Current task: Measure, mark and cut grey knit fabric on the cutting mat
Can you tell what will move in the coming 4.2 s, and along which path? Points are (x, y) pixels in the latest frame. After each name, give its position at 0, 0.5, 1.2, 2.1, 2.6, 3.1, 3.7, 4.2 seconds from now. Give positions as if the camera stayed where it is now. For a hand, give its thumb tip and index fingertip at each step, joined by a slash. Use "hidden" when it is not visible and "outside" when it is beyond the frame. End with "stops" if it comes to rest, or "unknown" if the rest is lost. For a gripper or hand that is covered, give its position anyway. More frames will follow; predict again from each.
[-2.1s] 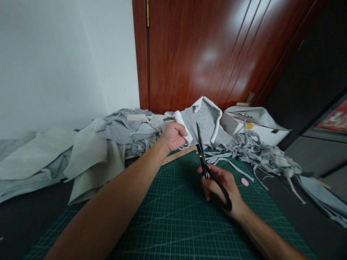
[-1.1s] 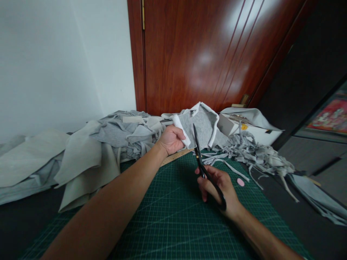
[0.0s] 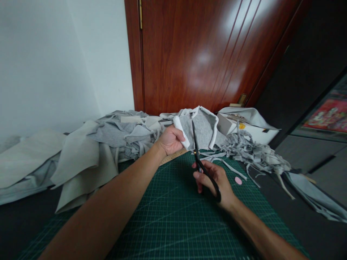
black tailor scissors: (199, 161) (190, 150) (193, 152) (194, 151) (194, 151) (194, 151) stops
grey knit fabric piece: (200, 129) (189, 125) (192, 128) stops
left hand: (184, 139)/(199, 119) (176, 133)/(184, 116) (180, 137)/(189, 118) (184, 136)/(189, 119) stops
right hand: (191, 174)/(193, 169) (183, 164)/(185, 160) (187, 164)/(186, 159) (188, 161)/(187, 157) (189, 161)/(189, 159) (189, 161)/(189, 159) (186, 159)/(189, 159) (186, 158)/(188, 158)

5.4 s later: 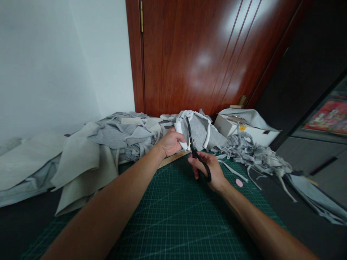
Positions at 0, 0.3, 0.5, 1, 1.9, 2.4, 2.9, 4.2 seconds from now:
black tailor scissors: (194, 152) (194, 152) (194, 152) (195, 152) (195, 152) (195, 152) (219, 144) (217, 150)
grey knit fabric piece: (197, 131) (196, 131) (198, 131) (198, 133) (199, 136) (200, 138) (204, 151) (203, 154)
curled grey fabric offcut: hidden hidden hidden hidden (182, 137) (182, 136) (185, 144) (193, 121)
left hand: (186, 142)/(193, 125) (186, 142)/(192, 125) (187, 144)/(193, 128) (186, 144)/(194, 130) (186, 147)/(193, 134) (184, 147)/(190, 134) (195, 144)/(190, 134) (204, 155)/(204, 150)
right hand: (188, 160)/(190, 161) (187, 161)/(189, 160) (188, 161)/(190, 160) (189, 162)/(190, 159) (188, 160)/(191, 160) (187, 159)/(191, 160) (213, 146)/(215, 157) (206, 151)/(209, 156)

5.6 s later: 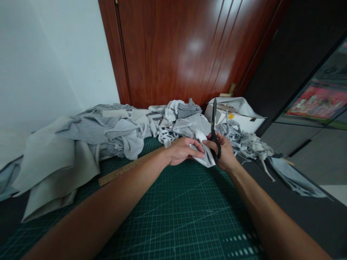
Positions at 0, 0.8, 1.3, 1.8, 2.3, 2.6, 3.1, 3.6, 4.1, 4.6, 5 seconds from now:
black tailor scissors: (214, 133) (216, 133) (211, 133) (208, 136) (200, 139) (197, 138) (196, 140) stops
grey knit fabric piece: (202, 150) (195, 128) (193, 134) (191, 127) (181, 112) (179, 110) stops
left hand: (205, 158)/(203, 152) (201, 138)/(192, 120) (204, 141)/(203, 132) (198, 133)/(195, 121) (191, 121)/(187, 108) (189, 118)/(186, 105) (188, 118)/(187, 102) stops
right hand: (201, 142)/(209, 138) (201, 139)/(211, 137) (199, 144)/(207, 138) (196, 141)/(203, 140) (192, 140)/(195, 148) (187, 147)/(190, 145) (187, 151)/(187, 144) (186, 153)/(186, 145) stops

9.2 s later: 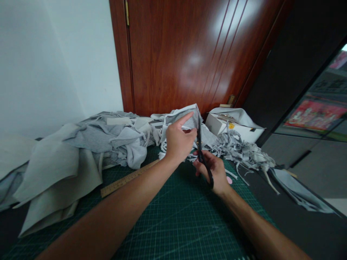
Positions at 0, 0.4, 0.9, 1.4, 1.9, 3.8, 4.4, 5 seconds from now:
black tailor scissors: (200, 150) (200, 150) (200, 150) (200, 150) (200, 150) (191, 155) stops
grey knit fabric piece: (185, 118) (185, 118) (184, 118) (184, 118) (184, 119) (176, 147) (170, 146) (169, 143)
left hand: (194, 130)/(194, 112) (194, 129)/(194, 112) (194, 129)/(194, 111) (194, 129)/(194, 111) (194, 130)/(195, 113) (178, 137)/(178, 138) (181, 133)/(177, 128) (180, 141)/(180, 118)
right hand: (193, 162)/(193, 156) (192, 162)/(194, 158) (192, 162)/(194, 158) (191, 163)/(194, 159) (190, 163)/(194, 158) (187, 170)/(188, 166) (187, 171)/(188, 167) (185, 174)/(188, 169)

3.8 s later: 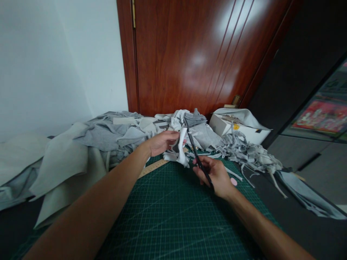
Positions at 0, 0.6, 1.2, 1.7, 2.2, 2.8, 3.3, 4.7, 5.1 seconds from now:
grey knit fabric piece: (181, 147) (175, 146) (174, 143) (173, 141) (172, 137) stops
left hand: (184, 137)/(183, 138) (186, 133)/(182, 128) (185, 140)/(185, 118) (183, 138)/(181, 108) (182, 133)/(183, 109) (183, 135)/(181, 108) (182, 136)/(180, 108) (184, 132)/(181, 112) (184, 132)/(181, 113)
right hand: (192, 170)/(193, 166) (192, 171)/(193, 167) (190, 174)/(193, 169) stops

